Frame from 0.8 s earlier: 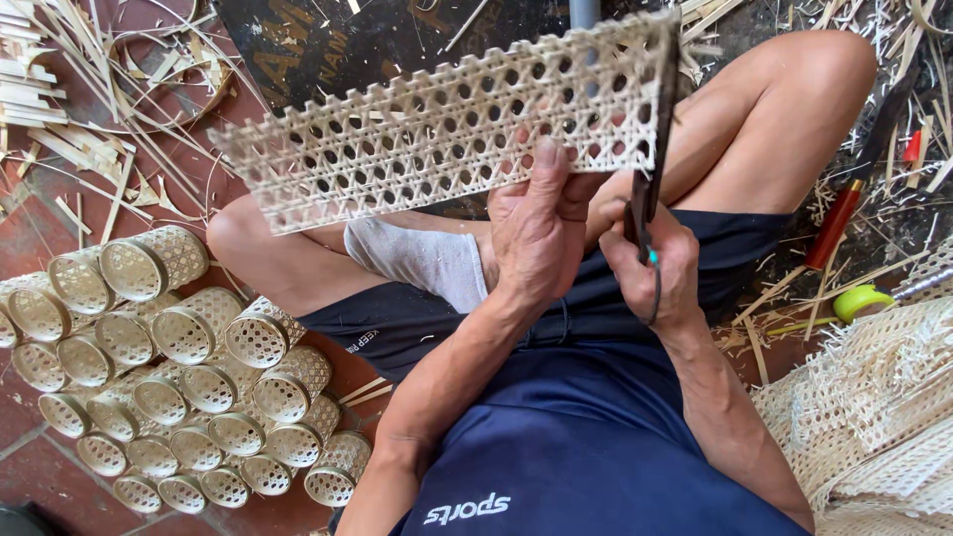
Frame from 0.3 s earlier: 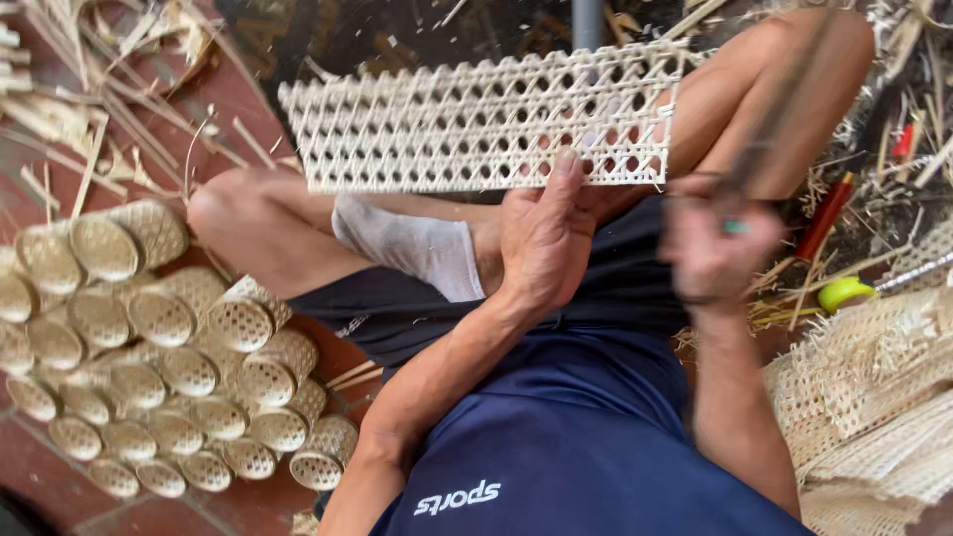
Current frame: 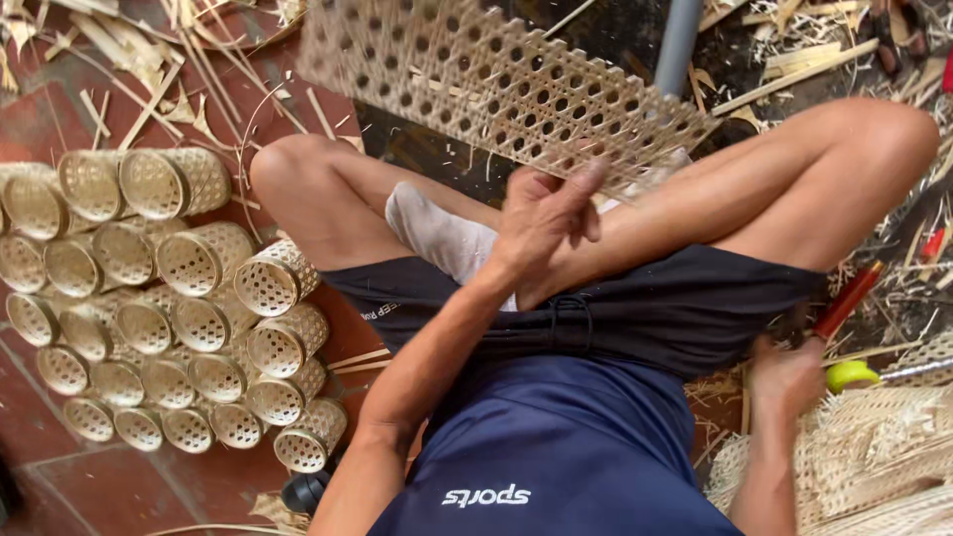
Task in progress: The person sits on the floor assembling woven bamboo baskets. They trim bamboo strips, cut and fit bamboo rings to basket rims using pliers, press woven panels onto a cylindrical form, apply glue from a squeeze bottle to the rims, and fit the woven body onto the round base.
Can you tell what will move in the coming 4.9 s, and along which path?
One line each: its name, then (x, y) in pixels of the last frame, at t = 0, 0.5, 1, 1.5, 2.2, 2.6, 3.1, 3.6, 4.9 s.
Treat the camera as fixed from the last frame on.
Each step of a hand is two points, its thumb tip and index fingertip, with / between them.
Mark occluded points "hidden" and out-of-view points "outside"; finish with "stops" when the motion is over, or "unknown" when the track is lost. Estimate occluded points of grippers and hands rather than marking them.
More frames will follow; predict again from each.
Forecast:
woven bamboo panel: (499, 89) (555, 233) (485, 269) (514, 253) (485, 246) (494, 251) (496, 242) (481, 200) (441, 164)
left hand: (597, 169)/(607, 180) (421, 200)/(428, 175) (399, 194)/(412, 170) (482, 267)/(491, 247) (470, 303)/(472, 263) (468, 271)/(484, 254) (486, 295)/(504, 273) (469, 249)/(476, 231) (447, 218)/(453, 213)
right hand: (767, 337)/(800, 340) (611, 203)/(618, 178) (583, 376)/(560, 326) (533, 236)/(527, 222) (516, 271)/(515, 242) (527, 260)/(530, 233) (524, 247)/(528, 228) (509, 230)/(501, 221) (476, 204)/(477, 195)

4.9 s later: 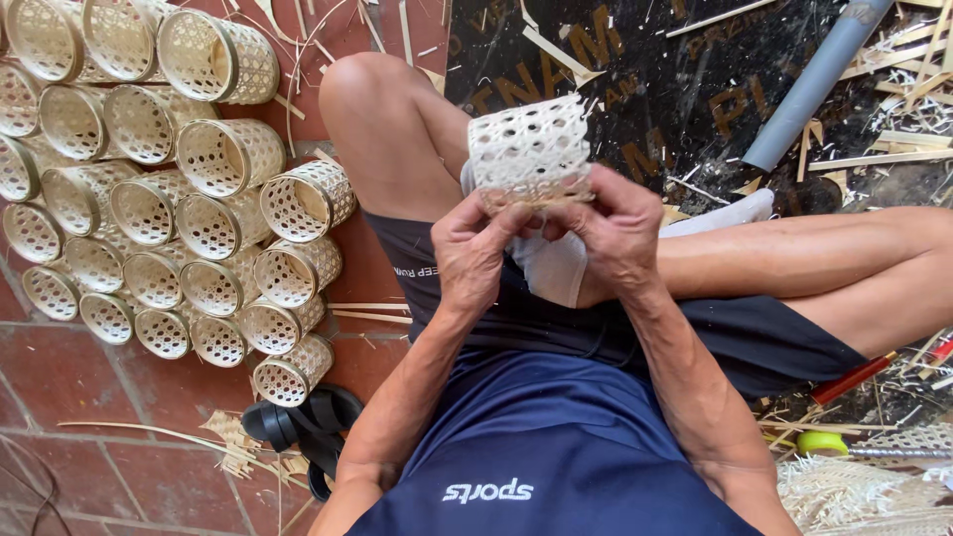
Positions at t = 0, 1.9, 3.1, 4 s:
woven bamboo panel: (530, 152) outside (661, 23) (669, 17)
left hand: (519, 210)/(523, 205) (668, 77)/outside (614, 51)/outside (572, 19)/outside

